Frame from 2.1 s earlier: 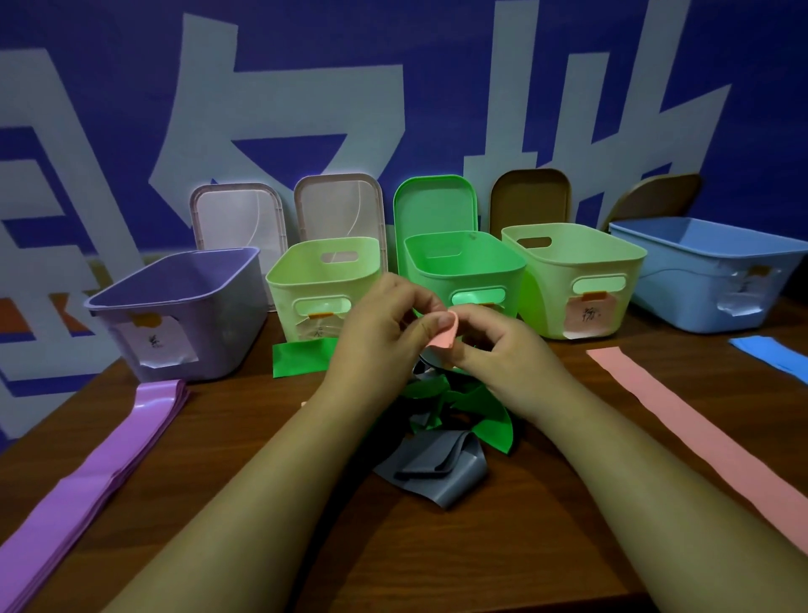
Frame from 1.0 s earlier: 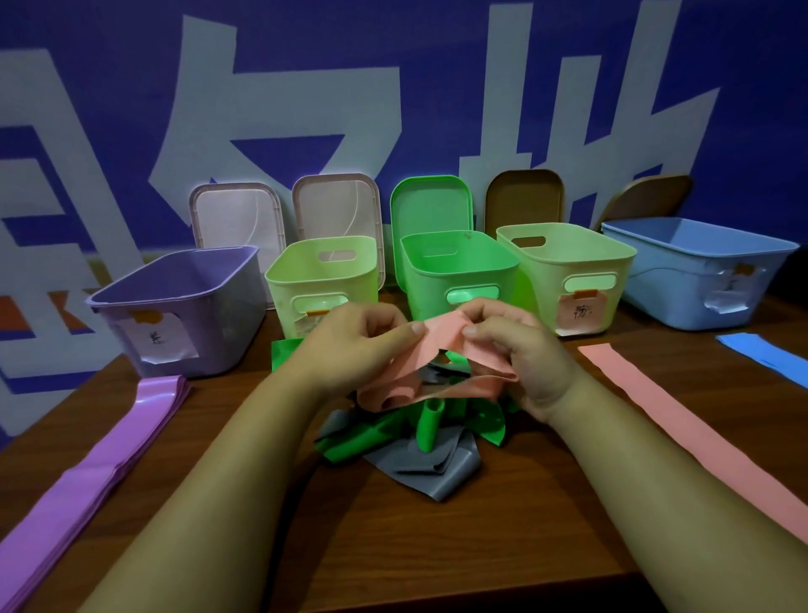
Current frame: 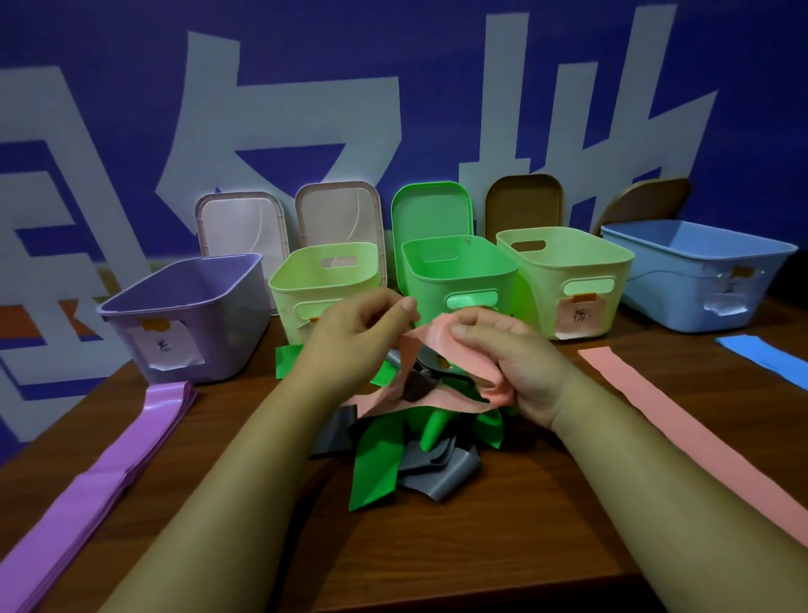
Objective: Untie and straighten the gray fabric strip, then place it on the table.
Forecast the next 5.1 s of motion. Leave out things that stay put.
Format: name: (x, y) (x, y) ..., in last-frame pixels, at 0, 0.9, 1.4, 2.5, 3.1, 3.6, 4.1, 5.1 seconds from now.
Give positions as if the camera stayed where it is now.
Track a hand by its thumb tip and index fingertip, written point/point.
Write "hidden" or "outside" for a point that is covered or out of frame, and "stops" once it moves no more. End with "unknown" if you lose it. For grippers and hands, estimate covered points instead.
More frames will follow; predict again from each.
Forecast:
pink fabric strip: (442, 351) (415, 309) (451, 219) (490, 230) (686, 383) (706, 440) (696, 443) (696, 449)
left hand: (409, 302)/(414, 321) (426, 201)/(424, 198) (432, 48)/(434, 57) (418, 75)/(426, 81) (588, 249)/(590, 255) (611, 317)/(612, 318) (593, 334)/(591, 335) (591, 341)/(581, 341)
right hand: (448, 332)/(440, 325) (430, 351)/(431, 338) (446, 339)/(434, 311) (515, 345)/(511, 360) (776, 481)/(753, 481) outside outside/(799, 492) (807, 536)/(798, 488)

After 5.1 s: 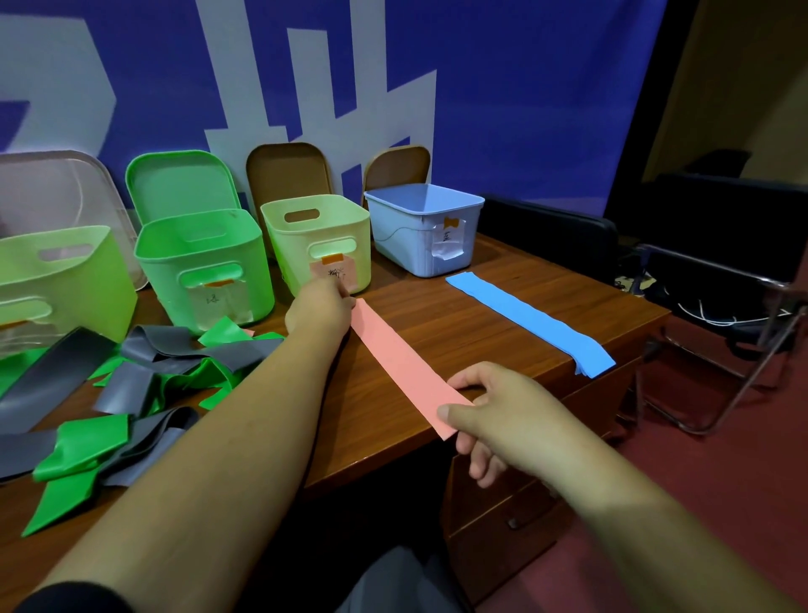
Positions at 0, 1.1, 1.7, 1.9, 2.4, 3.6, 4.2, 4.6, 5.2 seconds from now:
pink fabric strip: (404, 369) (382, 357) stops
pink fabric strip: (249, 334) hidden hidden hidden (254, 326) (219, 262) (192, 312) (192, 329) (200, 344)
left hand: (349, 297)/(343, 299) (307, 288)/(308, 300) (69, 322)/(76, 333) (92, 350)/(98, 340) (203, 332)/(222, 314) (184, 341)/(200, 336) (145, 300)/(168, 292) (137, 298)/(159, 303) (141, 308)/(149, 309)
right hand: (444, 411)/(450, 379) (388, 342)/(391, 353) (135, 328)/(148, 343) (172, 320)/(186, 315) (254, 329)/(249, 327) (252, 236)/(240, 223) (192, 290)/(175, 280) (185, 303)/(166, 300) (159, 304)/(154, 304)

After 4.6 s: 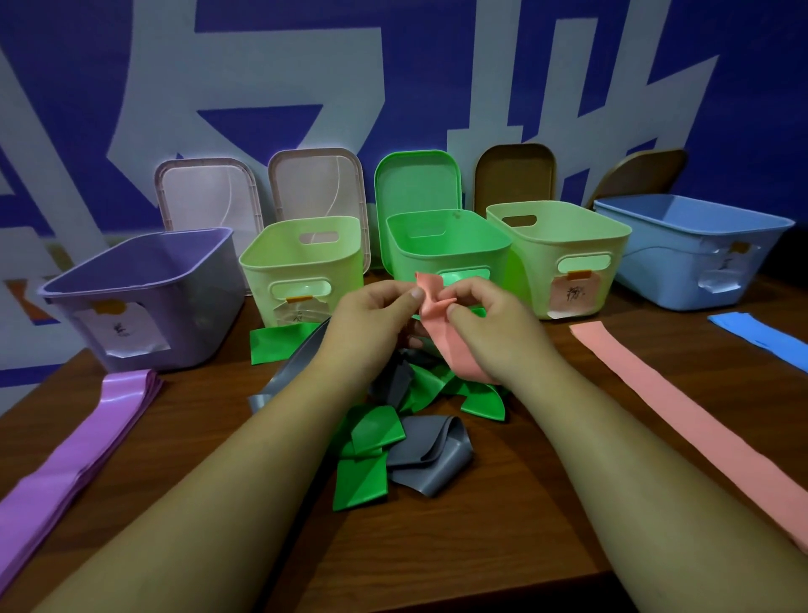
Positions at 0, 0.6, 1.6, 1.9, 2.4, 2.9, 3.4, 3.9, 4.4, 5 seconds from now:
pink fabric strip: (447, 331) (452, 349) (403, 297) (402, 312) (438, 318) (439, 333) (420, 302) (435, 255) (439, 188) (401, 224)
left hand: (417, 295)/(431, 302) (417, 305)/(420, 306) (325, 246)/(337, 235) (331, 262)/(333, 238) (413, 315)/(434, 293) (423, 310)/(427, 305) (379, 235)/(385, 216) (405, 107)/(425, 80) (394, 14)/(433, 3) (366, 11)/(407, 1)
right hand: (452, 305)/(438, 300) (435, 304)/(425, 302) (492, 254)/(475, 271) (487, 252)/(473, 257) (464, 264)/(454, 263) (459, 274)/(451, 273) (436, 301)/(437, 279) (461, 273)/(464, 270) (465, 153)/(465, 147) (395, 78)/(382, 105)

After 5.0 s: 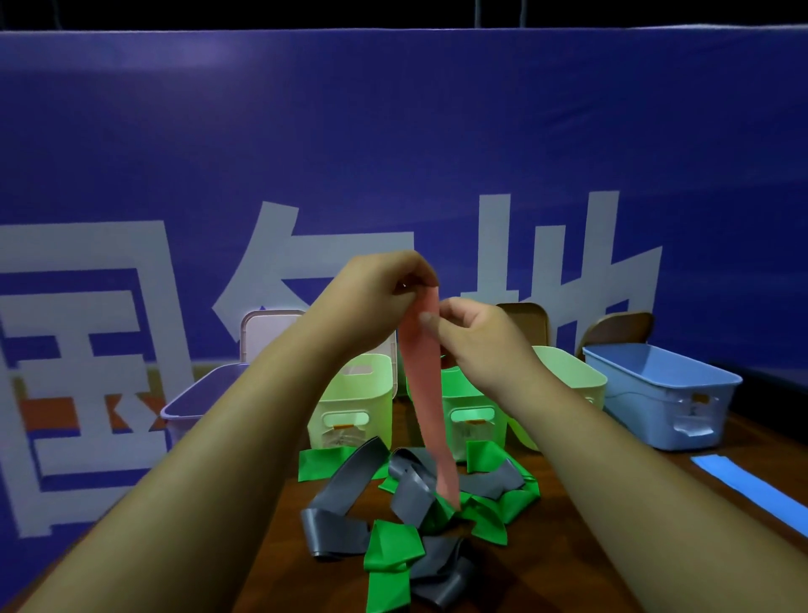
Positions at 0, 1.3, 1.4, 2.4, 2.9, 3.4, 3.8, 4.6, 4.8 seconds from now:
pink fabric strip: (427, 392) (507, 414) (516, 412) (586, 401) (659, 494) (675, 561) (665, 563) (663, 550) (663, 550)
left hand: (411, 284)/(432, 278) (494, 302)/(496, 296) (509, 305)/(509, 301) (549, 273)/(546, 275) (582, 368)/(580, 372) (583, 450)/(587, 449) (581, 453)/(580, 449) (586, 454)/(580, 423) (587, 446)/(588, 449)
right hand: (425, 312)/(417, 324) (513, 324)/(500, 323) (520, 324)/(507, 324) (618, 479)/(597, 475) (742, 571)/(728, 551) outside/(765, 606) outside/(745, 601) (759, 606)/(757, 596) (725, 562)/(720, 569)

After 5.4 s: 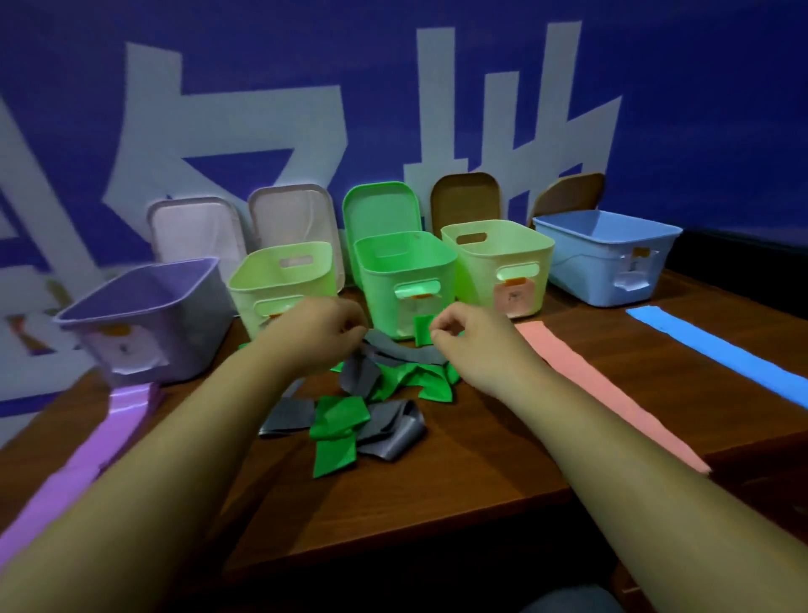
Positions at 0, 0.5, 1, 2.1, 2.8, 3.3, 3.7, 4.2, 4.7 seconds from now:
gray fabric strip: (289, 411) (289, 411) (289, 411) (289, 411) (289, 411) (326, 371) (354, 341) (343, 343) (348, 349)
gray fabric strip: (369, 363) (369, 363) (366, 368) (367, 349) (358, 356) (390, 366) (390, 366) (371, 365) (336, 361)
green fabric strip: (262, 355) (262, 355) (262, 355) (262, 355) (324, 353) (380, 314) (409, 314) (387, 336) (387, 336)
left hand: (361, 328)/(359, 334) (352, 358)/(359, 336) (349, 356)/(352, 329) (352, 366)/(370, 356) (320, 361)/(313, 357) (358, 325)/(371, 306) (370, 365)/(371, 353) (350, 364)/(348, 368) (352, 365)/(348, 370)
right hand: (436, 330)/(431, 336) (377, 349)/(375, 356) (370, 352)/(370, 360) (391, 355)/(364, 327) (363, 356)/(376, 379) (376, 325)/(393, 313) (437, 310)/(428, 287) (368, 349)/(370, 357) (367, 357)/(377, 372)

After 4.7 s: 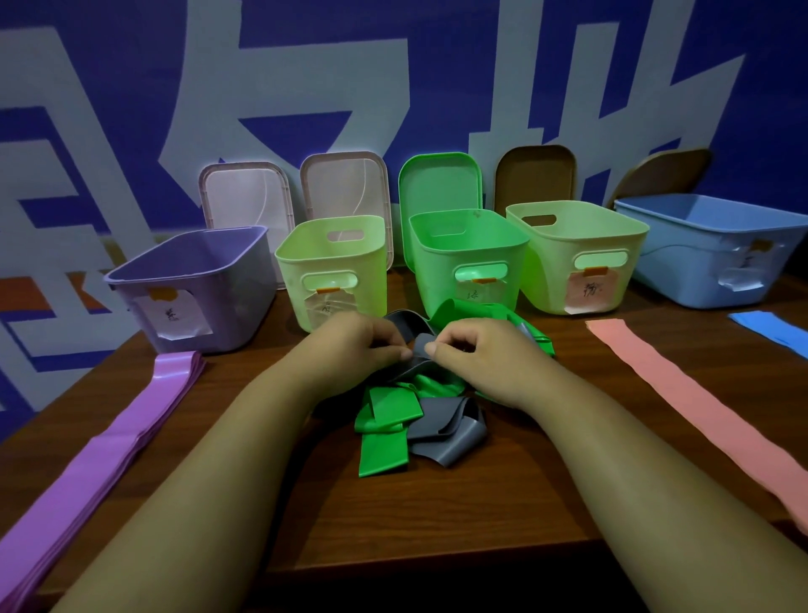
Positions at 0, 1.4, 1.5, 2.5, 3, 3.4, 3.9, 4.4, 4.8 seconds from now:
gray fabric strip: (408, 335) (392, 334) (371, 310) (308, 242) (288, 423) (297, 455) (295, 492) stops
gray fabric strip: (427, 351) (427, 351) (427, 351) (427, 351) (427, 351) (427, 351) (427, 351) (392, 341) (396, 331)
left hand: (408, 353)/(403, 357) (399, 310)/(391, 258) (374, 284)/(379, 249) (323, 381)/(331, 369) (283, 536)/(251, 447) (291, 552)/(287, 481) (306, 432)/(293, 437) (355, 342)/(359, 332) (362, 322)/(375, 312)
right hand: (428, 346)/(437, 363) (420, 281)/(418, 283) (420, 242)/(421, 246) (346, 32)/(339, 35) (318, 280)/(318, 282) (315, 325)/(317, 328) (356, 296)/(349, 300) (411, 321)/(406, 322) (415, 314)/(406, 312)

